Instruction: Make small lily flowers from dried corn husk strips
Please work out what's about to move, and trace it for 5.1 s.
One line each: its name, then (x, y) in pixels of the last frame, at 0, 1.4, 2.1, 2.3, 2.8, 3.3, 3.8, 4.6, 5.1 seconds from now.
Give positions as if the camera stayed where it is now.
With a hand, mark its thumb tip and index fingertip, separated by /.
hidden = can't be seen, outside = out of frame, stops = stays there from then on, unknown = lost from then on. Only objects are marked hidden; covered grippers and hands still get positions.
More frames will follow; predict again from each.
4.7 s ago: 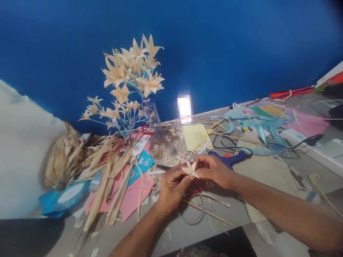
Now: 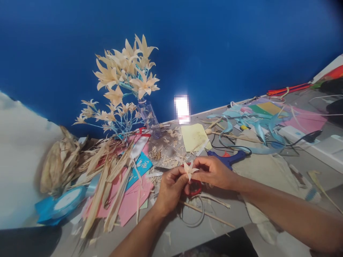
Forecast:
small corn husk lily flower: (189, 171) (176, 162) (171, 159) (166, 156) (157, 156) (183, 190) (183, 192) (175, 185) (190, 178)
single corn husk petal: hidden hidden hidden (177, 125) (172, 154) (192, 178) (198, 193) (189, 176) (202, 184)
left hand: (191, 174)/(190, 182) (177, 165)/(177, 174) (173, 162)/(175, 172) (168, 158)/(170, 168) (162, 160)/(167, 163) (185, 194)/(190, 197) (188, 203)/(191, 200) (182, 195)/(184, 191) (197, 184)/(199, 184)
right hand: (192, 177)/(194, 176) (187, 128)/(185, 131) (180, 125)/(181, 127) (180, 121)/(182, 126) (180, 145)/(181, 150) (199, 164)/(197, 176) (197, 189)/(204, 195) (196, 176)/(200, 180) (203, 185)/(203, 189)

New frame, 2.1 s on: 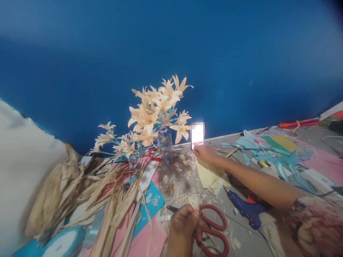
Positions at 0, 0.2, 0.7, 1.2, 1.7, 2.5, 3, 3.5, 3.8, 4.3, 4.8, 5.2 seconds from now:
small corn husk lily flower: (194, 203) (190, 200) (188, 210) outside outside outside (233, 250) (235, 240) (223, 238) (213, 220) (215, 222) (216, 225)
single corn husk petal: hidden (194, 153) (207, 209) outside outside (237, 252) outside hidden hidden hidden hidden hidden
blue hot glue gun: (246, 209) (246, 209) (246, 209) (246, 209) (246, 209) (246, 209) (246, 209) (246, 209) (248, 210) (250, 208) (270, 249) (268, 249)
left hand: (199, 211)/(198, 221) (195, 206)/(194, 216) (197, 219)/(199, 220) outside outside outside outside (247, 253)/(246, 248) (229, 243)/(230, 246) (219, 228)/(219, 229) (224, 229)/(222, 234) (221, 230)/(221, 235)
right hand: (195, 151)/(195, 153) (198, 149)/(199, 154) (217, 199)/(216, 204) (259, 247)/(246, 254) outside outside outside (249, 249)/(242, 251) (262, 217)/(246, 204) (261, 208)/(248, 200) (267, 251)/(258, 239) (266, 254)/(257, 243)

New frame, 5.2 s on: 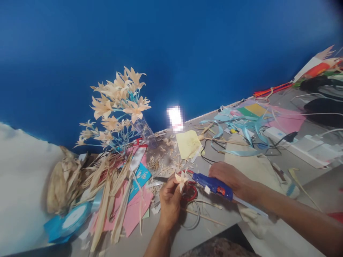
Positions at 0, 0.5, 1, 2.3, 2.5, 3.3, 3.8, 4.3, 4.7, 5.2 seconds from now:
small corn husk lily flower: (182, 180) (183, 181) (182, 182) (181, 182) (179, 184) (182, 185) (188, 187) (188, 187) (187, 191) (184, 189)
blue hot glue gun: (214, 186) (214, 188) (215, 182) (210, 170) (211, 163) (208, 174) stops
left hand: (184, 182)/(186, 186) (184, 183)/(187, 187) (185, 184)/(187, 187) (185, 185)/(186, 187) (184, 187)/(185, 187) (189, 194)/(188, 198) (195, 194)/(196, 197) (195, 194)/(195, 198) (193, 196)/(192, 199) (188, 192)/(191, 197)
right hand: (212, 189)/(210, 185) (212, 190)/(212, 186) (211, 189)/(212, 184) (215, 169)/(213, 169) (221, 163)/(212, 158) (204, 180)/(201, 184) (198, 180)/(200, 183) (205, 173)/(205, 174) (203, 181)/(205, 182) (201, 181)/(203, 184)

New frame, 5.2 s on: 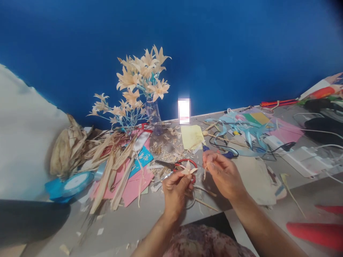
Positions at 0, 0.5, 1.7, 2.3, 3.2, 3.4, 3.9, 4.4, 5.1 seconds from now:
small corn husk lily flower: (188, 171) (193, 170) (194, 171) (197, 174) (194, 177) (195, 177) (196, 177) (198, 178) (199, 177)
left hand: (191, 173)/(193, 179) (200, 176)/(200, 182) (199, 176)/(199, 182) (200, 180)/(202, 183) (196, 178)/(200, 186) (197, 179)/(202, 187) (198, 180)/(201, 182) (200, 180)/(205, 192) (203, 182)/(202, 185)
right hand: (207, 164)/(208, 167) (201, 163)/(201, 167) (201, 172)/(201, 170) (203, 173)/(200, 176) (204, 182)/(202, 179) (206, 181)/(204, 179) (205, 179)/(203, 181) (205, 179)/(204, 180) (207, 180)/(207, 180)

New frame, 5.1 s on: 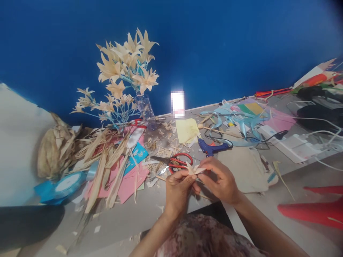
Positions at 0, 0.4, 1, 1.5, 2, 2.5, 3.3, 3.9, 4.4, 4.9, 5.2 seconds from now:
small corn husk lily flower: (193, 171) (196, 172) (197, 171) (195, 171) (197, 171) (198, 171) (191, 173) (191, 174) (182, 171) (167, 150) (170, 150)
left hand: (197, 174)/(197, 178) (202, 179)/(198, 181) (198, 175)/(198, 180) (197, 173)/(196, 179) (199, 175)/(199, 179) (202, 180)/(202, 177) (191, 176)/(192, 184) (191, 179)/(195, 183) (182, 171)/(187, 182) (170, 151)/(174, 155) (173, 151)/(173, 159)
right hand: (201, 172)/(201, 173) (201, 174)/(202, 172) (202, 174)/(202, 176) (204, 175)/(205, 178) (201, 173)/(202, 175) (204, 173)/(203, 176) (198, 176)/(196, 177) (198, 176)/(195, 177) (193, 170)/(196, 173) (170, 156)/(174, 155) (170, 154)/(173, 154)

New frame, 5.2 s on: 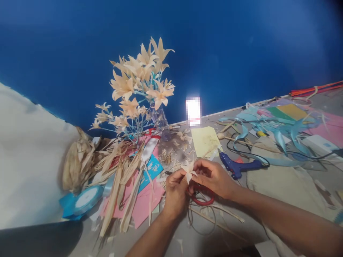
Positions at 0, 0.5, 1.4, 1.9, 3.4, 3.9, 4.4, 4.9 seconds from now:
small corn husk lily flower: (189, 171) (191, 170) (196, 182) (198, 178) (199, 181) (198, 179) (193, 181) (192, 182)
left hand: (193, 173)/(193, 182) (195, 176)/(194, 183) (200, 187)/(199, 189) (199, 184)/(198, 186) (198, 184)/(198, 188) (197, 182)/(199, 186) (195, 184)/(197, 187) (194, 186)/(194, 188)
right hand: (190, 178)/(193, 175) (193, 182)/(197, 178) (200, 191)/(199, 182) (200, 191)/(198, 183) (199, 189)/(198, 182) (198, 188)/(198, 183) (200, 189)/(201, 183) (202, 180)/(204, 172)

